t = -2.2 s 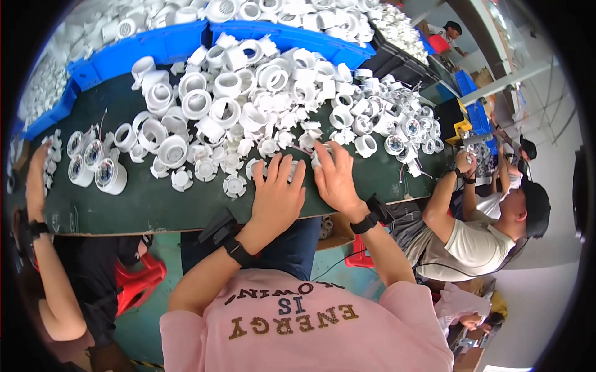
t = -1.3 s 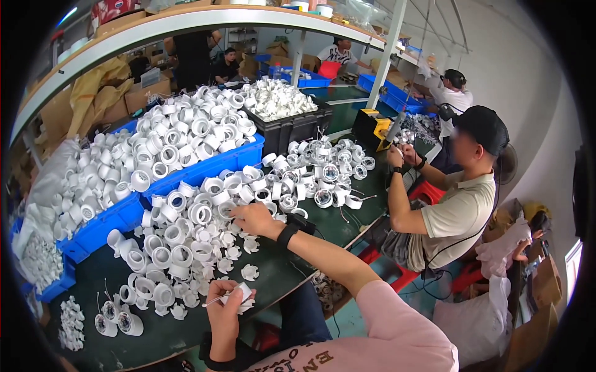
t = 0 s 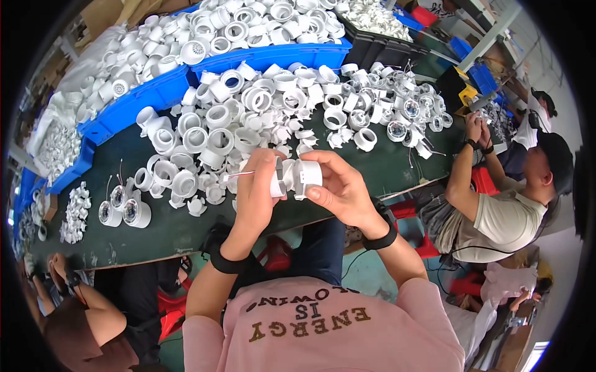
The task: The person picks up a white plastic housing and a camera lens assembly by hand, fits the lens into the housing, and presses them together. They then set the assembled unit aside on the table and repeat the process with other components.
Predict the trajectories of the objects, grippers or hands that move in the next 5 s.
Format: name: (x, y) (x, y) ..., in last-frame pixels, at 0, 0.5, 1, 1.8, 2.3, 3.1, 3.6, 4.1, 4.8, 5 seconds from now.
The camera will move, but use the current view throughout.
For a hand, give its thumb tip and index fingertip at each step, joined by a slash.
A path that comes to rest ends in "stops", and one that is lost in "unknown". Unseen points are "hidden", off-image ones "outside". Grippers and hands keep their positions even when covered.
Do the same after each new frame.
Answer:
wired camera lens module: (275, 178) (286, 185) (289, 182) (304, 224) (300, 220) (325, 258) (274, 181) (321, 193) stops
white plastic ring shell: (308, 178) (301, 181) (285, 192) (299, 228) (322, 219) (310, 255) (272, 170) (311, 190) (304, 188) (299, 189)
left hand: (266, 152)/(284, 162) (274, 168)/(286, 163) (266, 183)/(274, 171) (289, 223)/(292, 195) (300, 221)/(302, 188) (306, 247)/(307, 206) (271, 180)/(263, 160) (204, 132)/(189, 117) (147, 112)/(152, 114) (135, 108)/(142, 108)
right hand: (308, 191)/(303, 157) (300, 177)/(294, 162) (287, 191)/(287, 163) (302, 220)/(288, 184) (320, 223)/(310, 171) (308, 259)/(300, 207) (292, 201)/(300, 163) (316, 206)/(327, 175) (308, 207)/(319, 176) (305, 206)/(316, 176)

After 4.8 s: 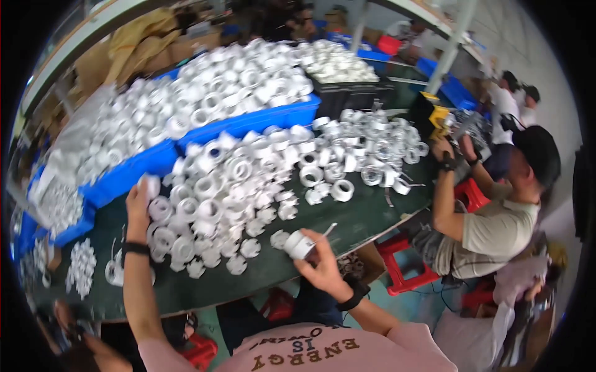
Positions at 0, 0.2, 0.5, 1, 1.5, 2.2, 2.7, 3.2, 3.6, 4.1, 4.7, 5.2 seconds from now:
wired camera lens module: (304, 248) (304, 248) (304, 236) (297, 252) (287, 253) (289, 254) (267, 291) (157, 288) (141, 263) stops
white plastic ring shell: (294, 244) (289, 245) (281, 234) hidden hidden hidden hidden hidden hidden hidden hidden hidden
white outer camera housing: (151, 186) (142, 184) (229, 223) (274, 250) (273, 251) (275, 252) (261, 277) (154, 286) (145, 263) stops
wired camera lens module: hidden hidden hidden hidden hidden hidden hidden hidden (340, 170) (342, 160) (315, 219) (304, 224)
left hand: (146, 177)/(151, 179) (135, 174)/(142, 174) (228, 234)/(220, 202) (262, 246)/(262, 226) (251, 235)/(268, 226) (258, 254)/(257, 230) (261, 292)/(249, 260) (148, 280)/(151, 277) (131, 256)/(126, 258) (282, 261)/(276, 246) (285, 264)/(279, 248) (288, 274)/(285, 260)
right hand: (300, 260)/(307, 231) (296, 259)/(304, 231) (297, 250)/(304, 213) (288, 269)/(288, 229) (287, 275)/(287, 226) (284, 278)/(287, 233) (277, 303)/(266, 258) (373, 203)/(375, 188) (341, 177)/(349, 162) (335, 166)/(343, 150) (323, 219)/(318, 205) (312, 226)/(305, 209)

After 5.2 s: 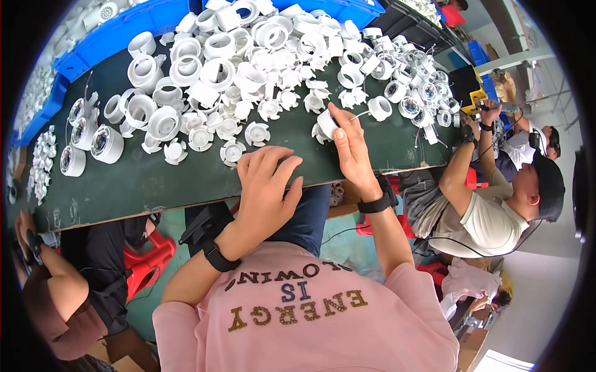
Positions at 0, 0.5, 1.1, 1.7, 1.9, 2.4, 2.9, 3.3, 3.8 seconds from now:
wired camera lens module: (329, 124) (324, 119) (270, 159) (276, 147) (306, 147) (287, 151) (290, 156) (295, 162) (294, 193)
white pronged plastic cap: (319, 134) (309, 147) (295, 164) (304, 148) (332, 146) (310, 152) (308, 157) hidden hidden
white plastic ring shell: (350, 77) (350, 77) (346, 78) (327, 150) (335, 147) (332, 151) (319, 159) (314, 164) (305, 194)
left hand: (293, 180)/(298, 161) (308, 170)/(310, 143) (268, 134)/(278, 133) (268, 116)/(290, 132) (303, 118)/(311, 131) (283, 118)/(297, 137) (286, 121)/(299, 143) (289, 131)/(303, 147) (290, 165)/(303, 161)
right hand: (339, 130)/(333, 107) (321, 134)/(323, 105) (346, 88)/(351, 75) (325, 164)/(336, 120) (325, 173)/(340, 121) (329, 176)/(333, 119) (316, 182)/(320, 167) (311, 186)/(315, 172) (299, 216)/(305, 160)

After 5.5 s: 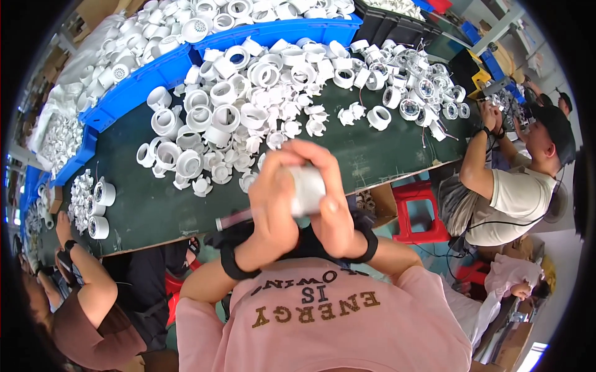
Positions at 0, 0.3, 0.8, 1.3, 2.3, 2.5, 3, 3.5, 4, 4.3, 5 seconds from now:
wired camera lens module: (292, 193) (269, 172) (269, 177) (339, 160) (311, 185) (309, 180) (287, 190) (291, 209) (146, 199) (128, 206) (124, 200)
white plastic ring shell: (308, 190) (274, 154) (271, 159) (325, 160) (297, 189) (293, 182) hidden hidden hidden hidden hidden
white outer camera housing: (165, 122) (165, 122) (165, 122) (165, 122) (169, 108) (156, 102) (262, 189) (271, 213) (155, 200) (133, 206) (132, 201)
wired camera lens module: (392, 98) (392, 98) (392, 98) (392, 98) (392, 98) (392, 98) (392, 98) (392, 98) (392, 98) (391, 97) (392, 129)
left hand: (285, 180)/(296, 162) (257, 145)/(283, 141) (264, 153)/(288, 146) (153, 121)/(145, 113) (164, 123)/(158, 96) (171, 126)/(164, 94) (249, 182)/(254, 154) (276, 230)/(271, 185) (142, 194)/(147, 184) (120, 198)/(126, 194) (361, 147)/(361, 125)
right hand: (326, 199)/(301, 143) (300, 168)/(289, 127) (281, 184)/(283, 142) (358, 152)/(328, 142) (319, 181)/(299, 177) (315, 176)/(296, 169) (284, 217)/(287, 163) (284, 237)/(290, 191) (367, 146)/(374, 119) (391, 105)/(391, 85) (401, 126)/(394, 115)

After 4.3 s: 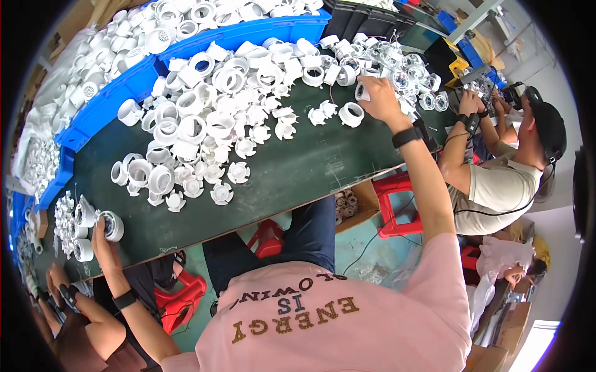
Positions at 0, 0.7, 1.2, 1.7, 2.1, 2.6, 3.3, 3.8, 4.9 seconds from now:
wired camera lens module: (363, 91) (365, 125) (368, 147) (364, 142) (360, 136) (346, 140) (214, 209) (197, 207) (221, 228)
white pronged plastic cap: (328, 109) (328, 109) (328, 109) (328, 109) (328, 109) (287, 150) (227, 217) (231, 196) hidden
white plastic ring shell: hidden hidden hidden hidden hidden hidden (221, 126) (244, 188) (250, 222)
left hand: (99, 219)/(105, 214) (334, 146)/(332, 123) (333, 109)/(324, 109) (320, 115)/(317, 116) (330, 220)/(331, 215) (318, 231)/(317, 224) (200, 198)/(219, 187) (201, 189)/(215, 185) (220, 211)/(238, 201)
right hand: (364, 100)/(363, 79) (374, 121)/(366, 110) (376, 143)/(368, 135) (373, 140)/(366, 131) (362, 140)/(364, 123) (351, 143)/(352, 122) (237, 141)/(236, 121) (255, 201)/(243, 174) (251, 249)/(235, 202)

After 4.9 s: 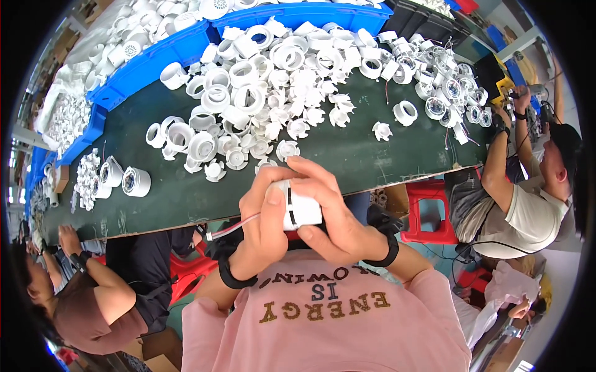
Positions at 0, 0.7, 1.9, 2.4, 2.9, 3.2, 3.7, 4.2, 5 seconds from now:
wired camera lens module: (280, 206) (277, 201) (347, 177) (326, 177) (319, 181) (323, 174) (160, 195) (142, 192) (141, 181)
white plastic ring shell: (305, 204) (295, 199) (329, 172) hidden hidden hidden hidden hidden hidden
white outer camera housing: (174, 76) (174, 76) (163, 75) (295, 175) (296, 179) (305, 169) (157, 197) (148, 192) (149, 182)
wired camera lens module: hidden hidden hidden (439, 106) (439, 106) (439, 106) (439, 106) (434, 108) (391, 115)
left hand: (274, 188)/(291, 179) (263, 177)/(285, 170) (177, 83)/(158, 72) (268, 163)/(283, 143) (270, 166)/(293, 154) (296, 181)/(288, 149) (164, 189)/(163, 185) (133, 186)/(135, 185) (213, 203)/(208, 189)
right hand: (298, 232)/(293, 180) (297, 228)/(288, 165) (337, 199)/(349, 153) (322, 209)/(324, 146) (314, 215)/(318, 158) (314, 200)/(327, 152) (370, 185)/(374, 164) (429, 118)/(434, 100) (395, 125)/(393, 103)

